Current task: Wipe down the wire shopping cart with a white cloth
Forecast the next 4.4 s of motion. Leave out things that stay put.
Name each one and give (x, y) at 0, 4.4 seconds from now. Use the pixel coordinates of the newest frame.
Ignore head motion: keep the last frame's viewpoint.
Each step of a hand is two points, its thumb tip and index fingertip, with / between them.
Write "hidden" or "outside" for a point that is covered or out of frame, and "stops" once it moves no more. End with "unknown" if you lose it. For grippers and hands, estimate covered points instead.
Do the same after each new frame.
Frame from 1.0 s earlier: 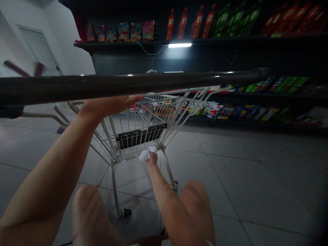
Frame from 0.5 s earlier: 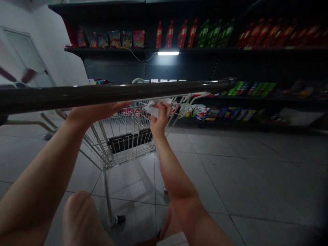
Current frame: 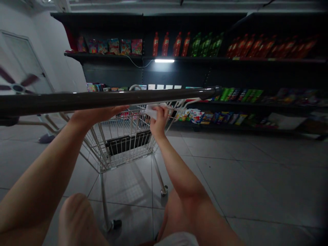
white cloth: (154, 111) (163, 121)
wire shopping cart: (126, 131) (115, 133)
left hand: (121, 111)/(132, 101) (153, 107)/(148, 99)
right hand: (157, 117)/(154, 108) (162, 130)/(161, 121)

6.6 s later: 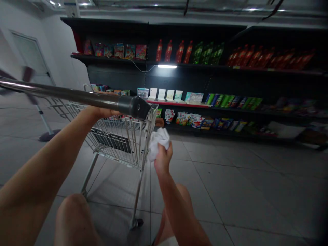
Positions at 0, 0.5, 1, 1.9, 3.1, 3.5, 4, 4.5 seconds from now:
white cloth: (158, 142) (120, 94) (126, 117) (145, 152) (146, 118) (117, 119) (129, 160) (131, 164)
wire shopping cart: (115, 133) (125, 133) (134, 133) (142, 134) (140, 134) (138, 134) (134, 136) (131, 133)
right hand: (161, 141)/(163, 135) (126, 85)/(121, 84) (134, 130)/(122, 130) (148, 157)/(143, 149) (154, 119)/(146, 115) (127, 128)/(115, 122) (135, 163)/(128, 159) (136, 164)/(130, 161)

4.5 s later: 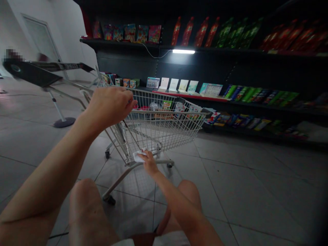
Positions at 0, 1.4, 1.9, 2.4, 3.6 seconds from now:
white cloth: (139, 156) (151, 111) (138, 130) (143, 128) (149, 127)
wire shopping cart: (143, 126) (143, 128) (136, 131) (138, 134) (140, 131)
left hand: (135, 102)/(127, 103) (141, 115)/(130, 115) (137, 119)/(125, 121) (137, 120)/(125, 122) (123, 116)/(112, 116)
right hand: (145, 158)/(138, 154) (140, 114)/(139, 116) (135, 119)/(132, 117) (142, 127)/(137, 125) (147, 124)/(142, 122)

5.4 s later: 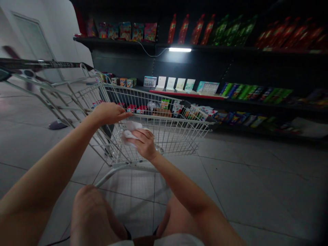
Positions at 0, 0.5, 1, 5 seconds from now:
left hand: (132, 114)/(122, 118) (131, 115)/(120, 119) (132, 114)/(122, 118) (147, 99)/(145, 111)

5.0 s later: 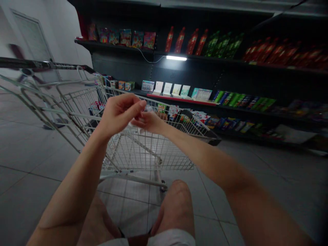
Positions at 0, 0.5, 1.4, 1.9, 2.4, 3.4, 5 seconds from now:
white cloth: hidden (143, 149) (160, 128) (144, 119) (168, 128) (161, 155) hidden
wire shopping cart: (136, 133) (135, 135) (130, 131) (126, 131) (121, 131) (120, 129) (117, 134)
left hand: (146, 103)/(143, 113) (154, 125)/(145, 133) (146, 125)/(136, 132) (135, 130)/(125, 132) (129, 137)/(125, 132) (160, 128)/(146, 135) (149, 141)/(135, 143)

